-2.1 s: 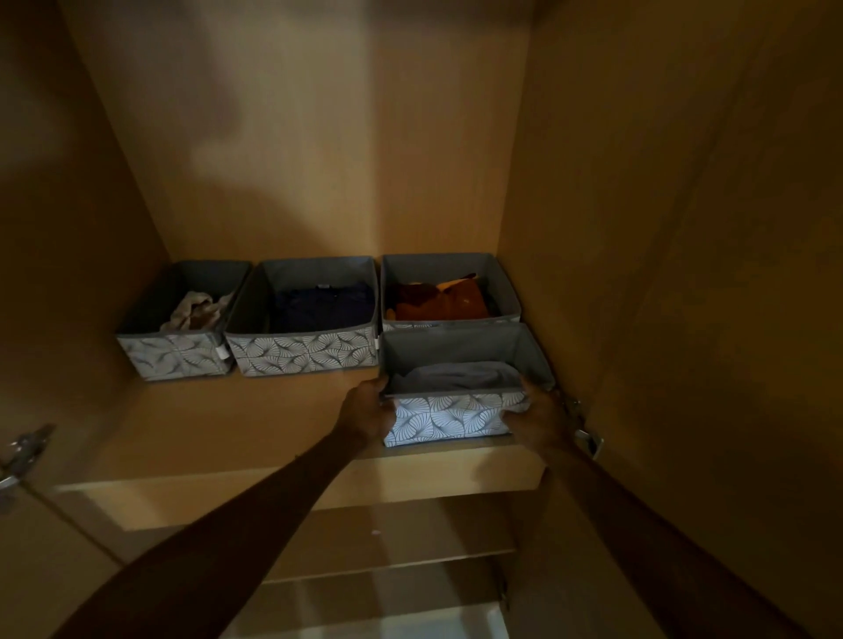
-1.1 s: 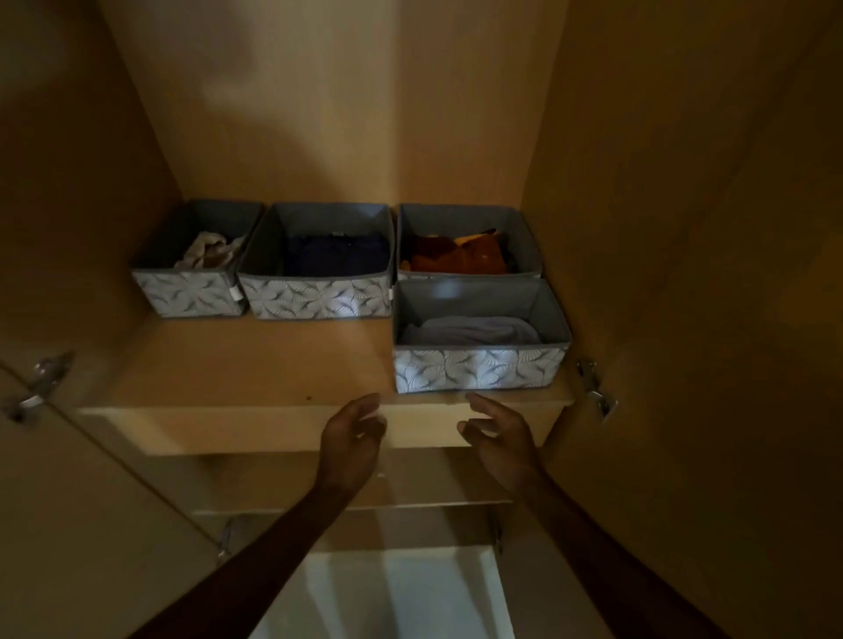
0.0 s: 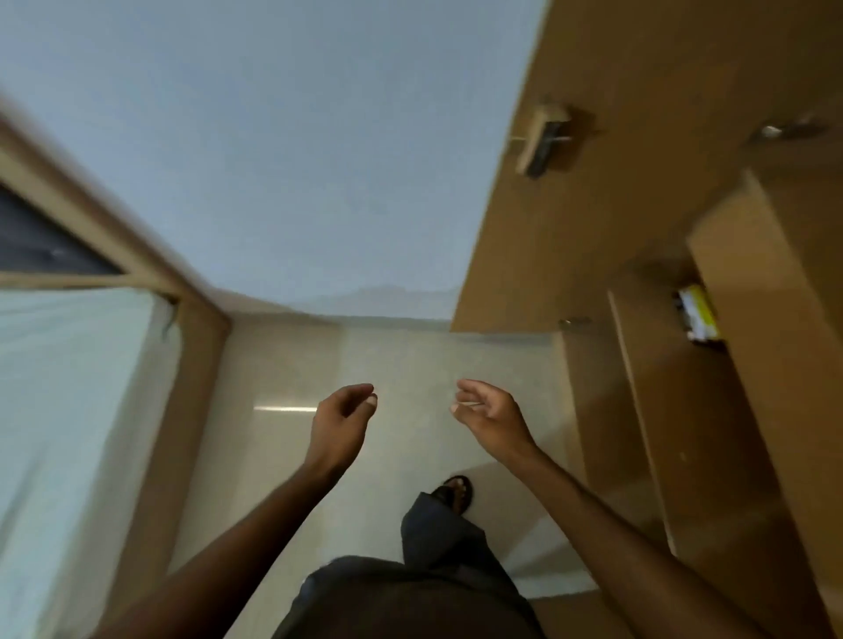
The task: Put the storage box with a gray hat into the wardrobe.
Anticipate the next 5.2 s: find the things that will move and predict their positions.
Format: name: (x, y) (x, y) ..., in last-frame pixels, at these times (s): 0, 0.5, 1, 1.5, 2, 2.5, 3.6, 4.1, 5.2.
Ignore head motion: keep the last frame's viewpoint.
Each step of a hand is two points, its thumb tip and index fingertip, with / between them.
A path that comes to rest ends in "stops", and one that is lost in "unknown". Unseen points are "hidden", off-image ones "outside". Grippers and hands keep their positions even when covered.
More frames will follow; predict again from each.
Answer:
small patterned storage box with gray star-logo hat: hidden outside outside outside outside outside outside (158, 483) (664, 321)
left hand: (372, 402)/(375, 389) outside outside outside outside outside outside (88, 508)/(122, 492) (604, 279)/(634, 286)
right hand: (452, 408)/(457, 385) (147, 576)/(154, 536) outside outside outside outside outside/(102, 634) (226, 495)/(233, 452) (729, 382)/(749, 343)

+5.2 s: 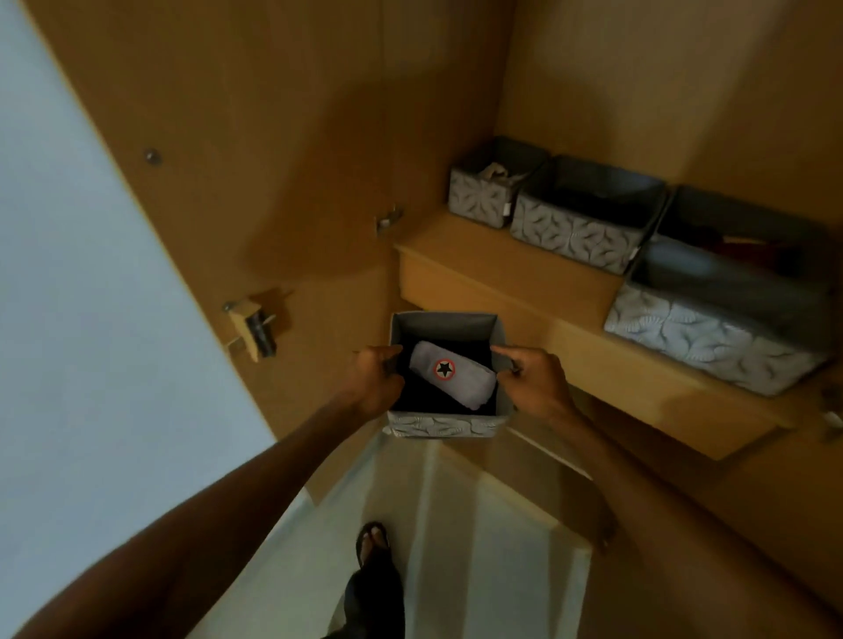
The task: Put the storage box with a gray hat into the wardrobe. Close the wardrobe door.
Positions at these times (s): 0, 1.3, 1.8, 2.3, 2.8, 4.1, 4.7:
small patterned storage box with gray star-logo hat: (447, 373) (464, 210) (457, 208) stops
left hand: (391, 379)/(410, 365) (434, 224)/(440, 197) (431, 218)/(434, 193) (440, 219)/(438, 192) (445, 248)/(444, 229) (437, 518)/(438, 489) outside
right hand: (507, 372)/(492, 342) (467, 223)/(482, 203) (460, 219)/(473, 201) (468, 220)/(478, 209) (474, 236)/(477, 221) (517, 544)/(519, 539) outside

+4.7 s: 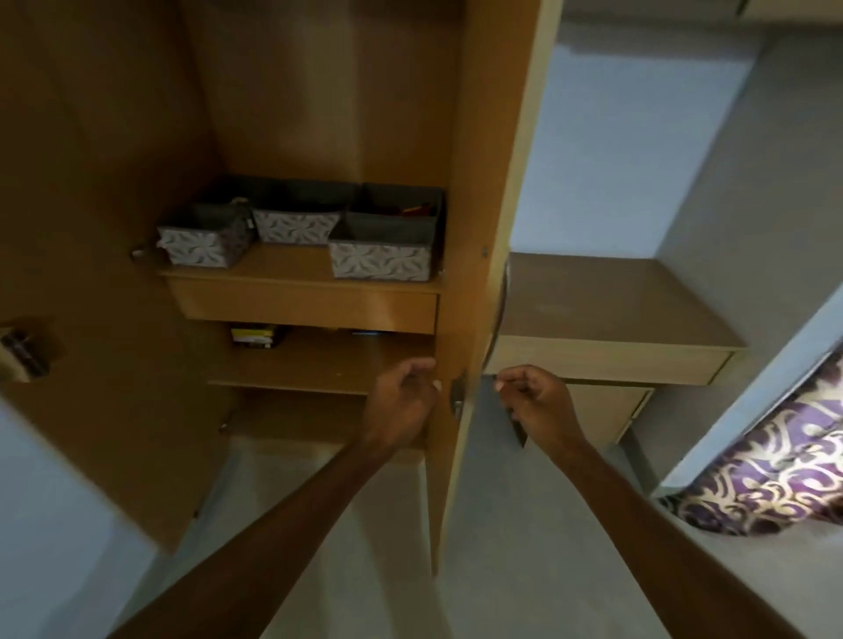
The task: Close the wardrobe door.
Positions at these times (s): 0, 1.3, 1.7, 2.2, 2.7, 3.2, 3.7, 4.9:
wooden wardrobe door with handle and keyhole: (482, 264) (387, 188) (361, 174) (357, 148) (360, 146) (350, 146) (292, 214) (292, 214)
wooden wardrobe door with inner latch and poster: (86, 290) (86, 290) (86, 290) (86, 290) (86, 290) (86, 290) (86, 290) outside
left hand: (435, 382)/(434, 360) (312, 289)/(287, 232) (267, 250)/(245, 200) (270, 234)/(252, 182) (280, 204)/(273, 171) (264, 220)/(263, 189) (124, 305)/(119, 289) (15, 261)/(12, 255)
right hand: (498, 386)/(497, 382) (333, 284)/(329, 272) (282, 250)/(284, 249) (277, 220)/(281, 230) (283, 203)/(282, 211) (281, 213)/(278, 202) (158, 284)/(167, 270) (41, 276)/(58, 257)

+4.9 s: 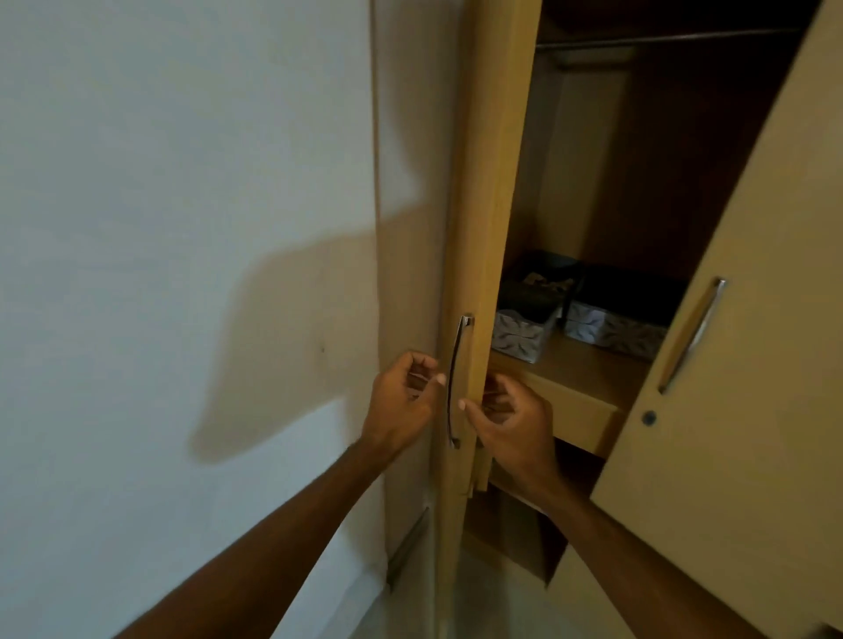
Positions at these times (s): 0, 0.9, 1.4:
wooden wardrobe door with inner latch and poster: (479, 290) (554, 253) (551, 248)
left hand: (440, 376)/(438, 369) (637, 342)/(636, 341) (648, 325)/(647, 323)
right hand: (461, 403)/(474, 378) (663, 338)/(697, 301) (675, 314)/(703, 283)

